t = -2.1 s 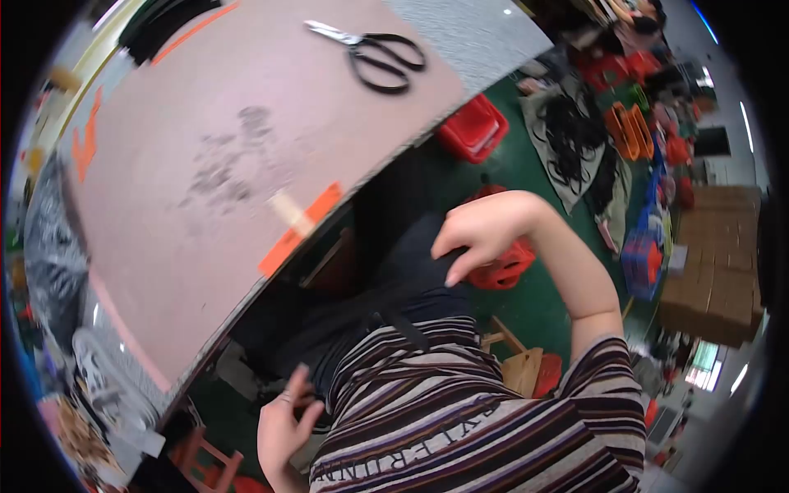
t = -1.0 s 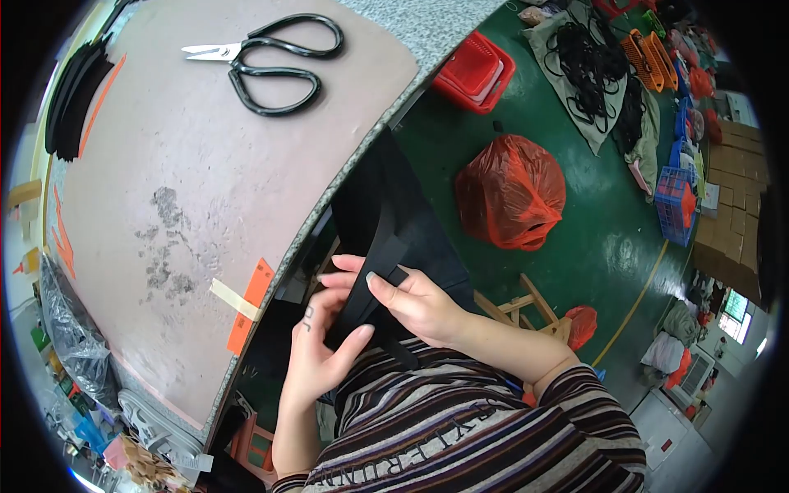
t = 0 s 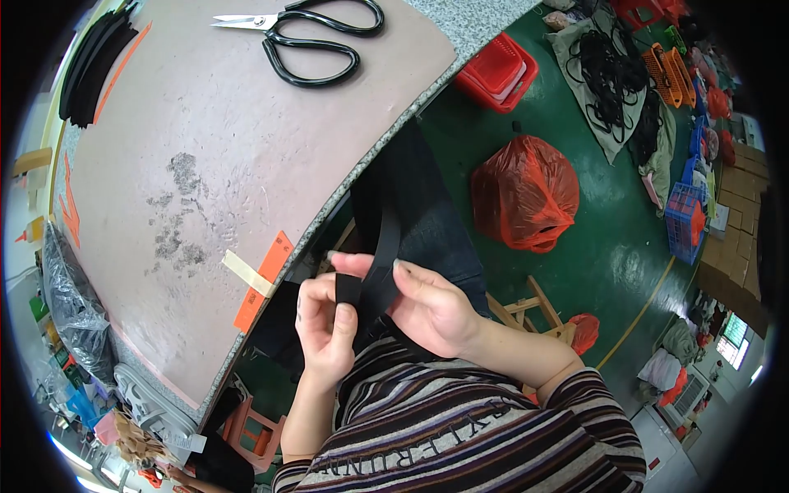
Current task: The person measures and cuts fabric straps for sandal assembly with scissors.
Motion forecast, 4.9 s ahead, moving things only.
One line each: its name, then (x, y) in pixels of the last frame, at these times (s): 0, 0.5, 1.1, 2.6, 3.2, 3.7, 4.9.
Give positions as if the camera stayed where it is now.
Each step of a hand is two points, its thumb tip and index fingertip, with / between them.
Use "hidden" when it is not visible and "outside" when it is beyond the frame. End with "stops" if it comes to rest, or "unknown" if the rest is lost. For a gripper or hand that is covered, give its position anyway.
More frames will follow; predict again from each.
long black fabric straps: (376, 277) (390, 271) (392, 268) (376, 279) (399, 265) (394, 288) (269, 420)
left hand: (350, 304)/(341, 293) (377, 301)/(364, 286) (387, 294)/(372, 290) (330, 351)/(318, 352) (328, 352)/(317, 347) (386, 299)/(347, 277) (285, 454)/(278, 448)
right hand: (402, 260)/(349, 255) (425, 241)/(355, 245) (436, 239)/(360, 245) (407, 255)/(381, 246) (453, 219)/(451, 232) (414, 265)/(347, 252) unknown

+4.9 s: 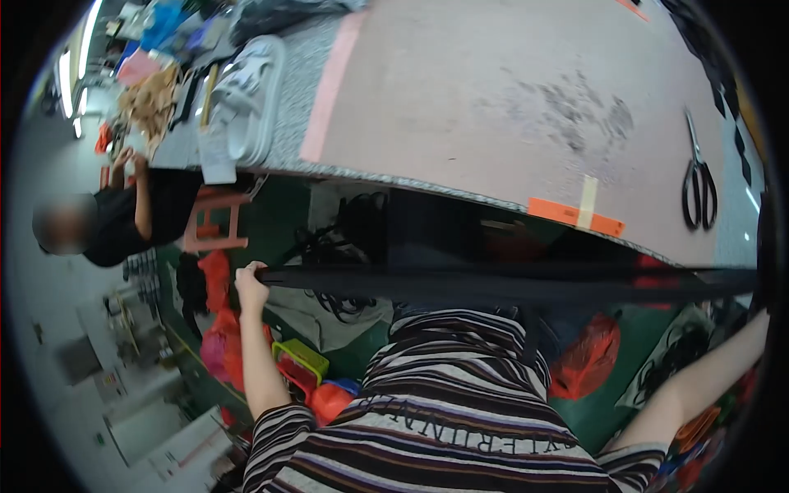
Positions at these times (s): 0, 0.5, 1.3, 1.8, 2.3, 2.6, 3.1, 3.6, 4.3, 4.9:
black-handled scissors: (698, 176) (698, 176) (698, 176) (702, 208) (630, 314) (635, 315) (663, 291) (662, 296) (655, 297) (627, 327)
long black fabric straps: (481, 286) (350, 281) (645, 274) (623, 255) (624, 253) (611, 264) (604, 286) (616, 285) (614, 287) (597, 277)
left hand: (259, 278)/(261, 267) (53, 378)/(50, 371) (643, 284)/(640, 282) (620, 264)/(627, 251) (620, 262)/(622, 247) (611, 266)/(608, 268) (601, 288)/(609, 275) (603, 261)/(617, 257) (605, 287)/(633, 260) (587, 277)/(596, 266)

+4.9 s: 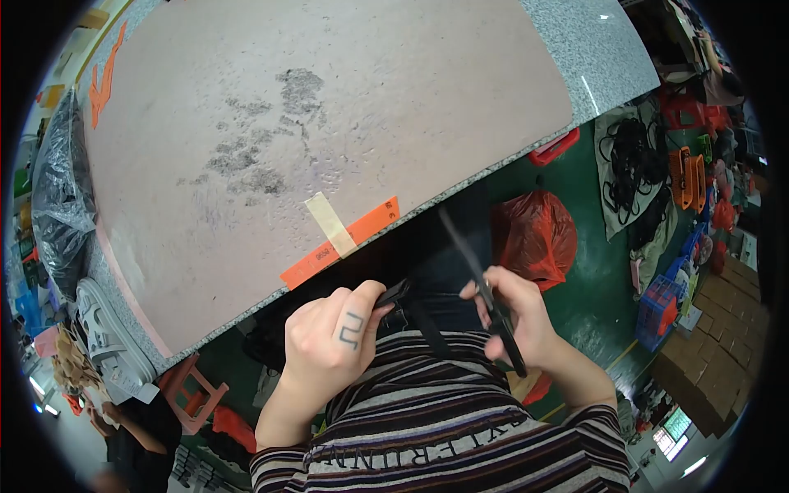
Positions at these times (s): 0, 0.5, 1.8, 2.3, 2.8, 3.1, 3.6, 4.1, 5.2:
black-handled scissors: (487, 296) (455, 333) (453, 288) (464, 290) (293, 314) (301, 312) (391, 337) (469, 334) (464, 359)
long black fabric straps: (392, 295) (361, 293) (323, 263) (306, 249) (239, 257) (228, 290) (273, 312) (315, 314) (343, 361)
left hand: (383, 302)/(377, 290) (358, 309)/(363, 305) (273, 293)/(269, 297) (246, 287)/(248, 292) (221, 286)/(227, 290) (222, 282)/(233, 291) (298, 320)/(245, 260) (303, 353)/(276, 310) (322, 375)/(307, 339)
right hand: (463, 347)/(471, 298) (455, 378)/(460, 333) (460, 314)/(461, 318) (447, 329)/(449, 308) (308, 337)/(313, 328) (305, 328)/(322, 330) (400, 361)/(410, 347) (459, 355)/(470, 344) (462, 364)/(477, 351)

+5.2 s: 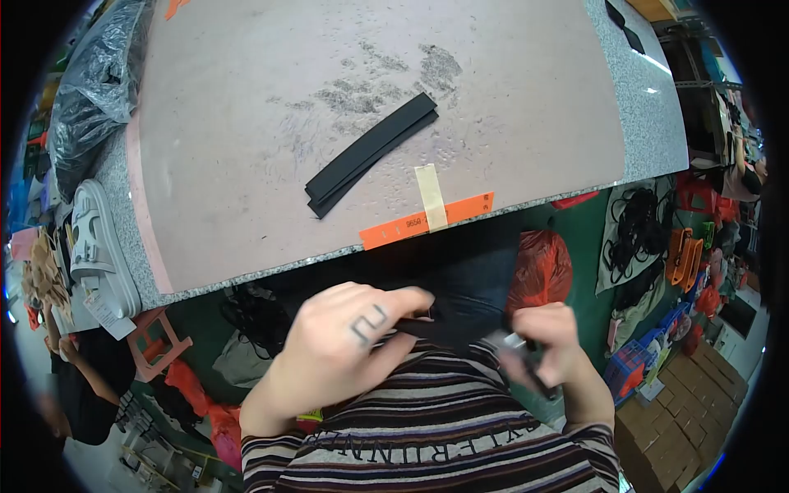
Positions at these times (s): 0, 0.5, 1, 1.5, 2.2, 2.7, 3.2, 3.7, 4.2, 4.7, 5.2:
black-handled scissors: (518, 349) (552, 304) (555, 307) (557, 342) (573, 123) stops
long black fabric straps: (438, 328) (417, 254) (407, 273) (484, 295) (486, 252) (452, 290) (518, 293) (507, 302) (506, 274) (509, 291) (509, 292)
left hand: (399, 342)/(411, 299) (336, 285)/(347, 286) (338, 308)/(335, 292) (464, 295)/(491, 282) (480, 273)/(471, 277) (239, 302)/(223, 267) (440, 303)/(444, 292) (489, 284)/(485, 292) (489, 299)/(438, 267) (482, 295)/(467, 294) (484, 292)/(471, 296)
right hand: (511, 355)/(527, 344) (529, 323)/(538, 327) (528, 328)/(539, 333) (536, 354)/(550, 346) (583, 166)/(608, 135) (515, 283)/(510, 288) (548, 300)/(552, 267) (534, 295)/(531, 268) (541, 281)/(539, 265) (541, 288)/(537, 268) (540, 286)/(532, 270)

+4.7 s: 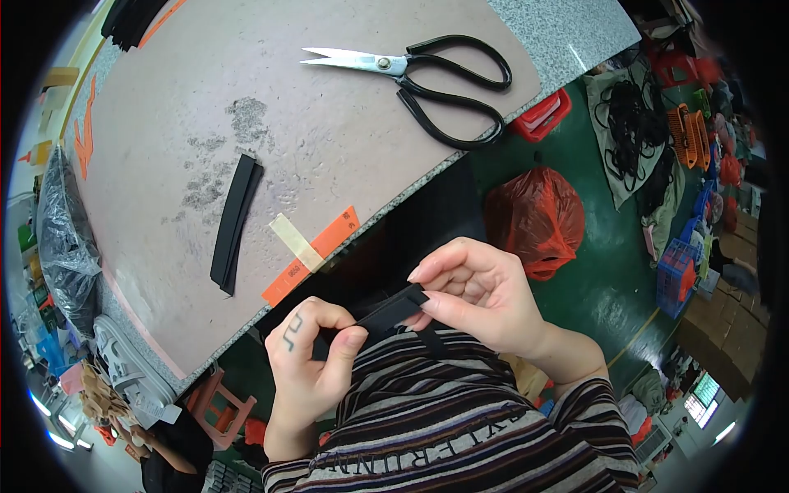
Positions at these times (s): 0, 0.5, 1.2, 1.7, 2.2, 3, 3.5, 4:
black-handled scissors: (417, 74) (417, 74) (417, 74) (417, 74) (414, 74) (414, 331) (447, 289) (452, 283)
long black fabric straps: (388, 314) (392, 314) (383, 307) (382, 312) (177, 440) (293, 307) (294, 287) (297, 277)
left hand: (365, 325)/(344, 330) (370, 319)/(353, 329) (379, 325)/(361, 319) (377, 313)/(362, 309) unknown
right hand: (428, 298)/(413, 277) (428, 295)/(409, 281) (417, 292)/(397, 274) (407, 309)/(390, 287) (469, 108)/(457, 57) (413, 383)/(429, 344) (440, 324)/(455, 322) (436, 315)/(453, 310)

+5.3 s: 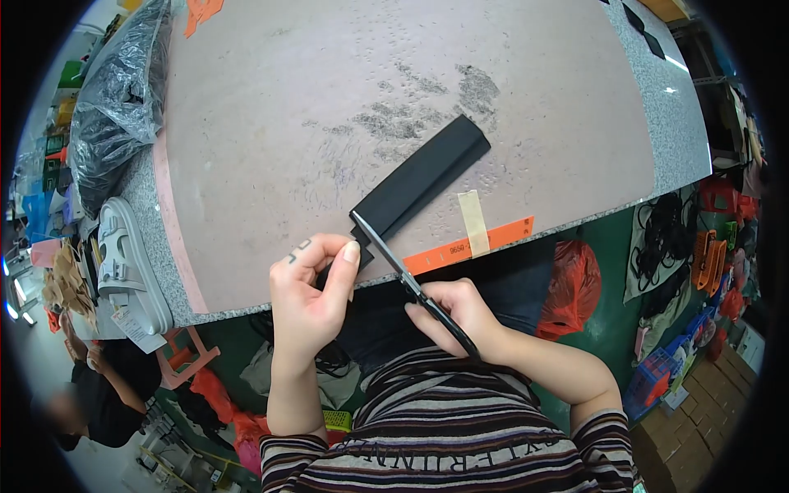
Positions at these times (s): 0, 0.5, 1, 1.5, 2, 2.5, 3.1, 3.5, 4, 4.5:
black-handled scissors: (417, 291) (506, 341) (554, 305) (558, 306) (462, 310) (420, 287) (549, 337) (554, 301) (559, 303) (468, 305)
long black fabric straps: (355, 250) (425, 292) (461, 256) (458, 256) (383, 224) (357, 245) (441, 303) (458, 259) (461, 255) (392, 220)
left hand: (351, 252)/(355, 257) (441, 309)/(410, 235) (397, 280)/(390, 277) (397, 270)/(390, 272) (351, 243)/(348, 247) (353, 247)/(355, 252) (402, 329)/(384, 318) (393, 285)/(386, 282) (397, 271)/(389, 275) (355, 242)/(353, 246)
right hand: (409, 313)/(425, 321) (506, 363)/(515, 350) (538, 329)/(547, 336) (540, 328)/(549, 333) (457, 342)/(463, 328) (418, 308)/(434, 314) (537, 352)/(550, 349) (541, 326)/(551, 332) (542, 326)/(553, 331) (465, 341)/(472, 328)

